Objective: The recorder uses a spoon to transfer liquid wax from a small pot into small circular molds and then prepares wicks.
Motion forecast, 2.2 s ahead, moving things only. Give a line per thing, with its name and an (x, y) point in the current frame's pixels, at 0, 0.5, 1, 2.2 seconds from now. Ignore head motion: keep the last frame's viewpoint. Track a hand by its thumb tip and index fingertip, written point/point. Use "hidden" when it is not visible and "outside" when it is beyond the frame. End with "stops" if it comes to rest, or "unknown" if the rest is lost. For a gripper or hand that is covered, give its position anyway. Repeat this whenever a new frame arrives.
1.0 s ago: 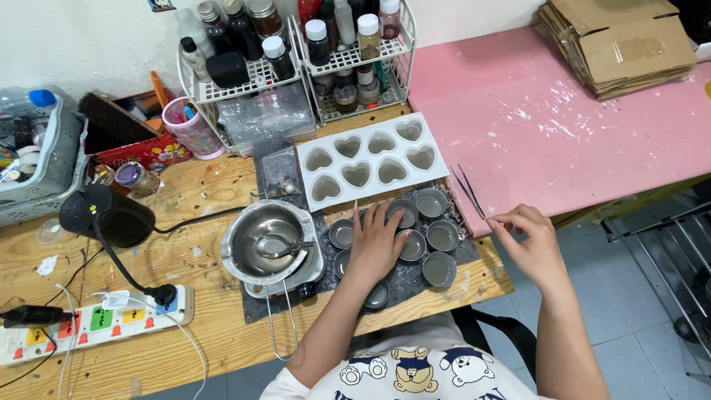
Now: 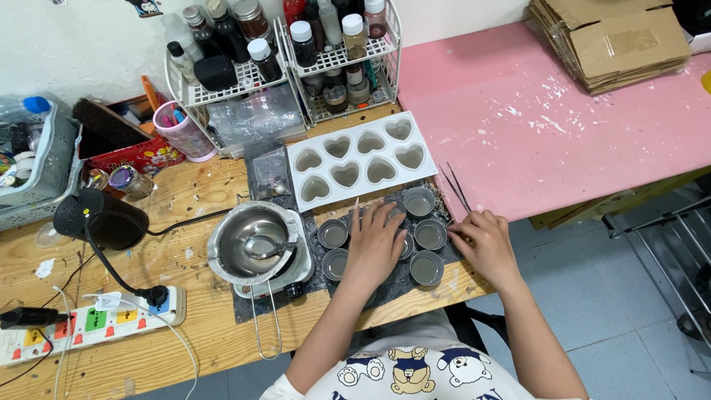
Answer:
small candle wick with metal tab: hidden (453, 245) (423, 262) (418, 256)
left hand: (404, 234)/(401, 215) (432, 257)/(432, 230) (419, 268)/(422, 257) (418, 263)/(418, 250)
right hand: (452, 237)/(452, 230) (464, 250)/(460, 243) (436, 269)/(433, 260) (433, 263)/(434, 251)

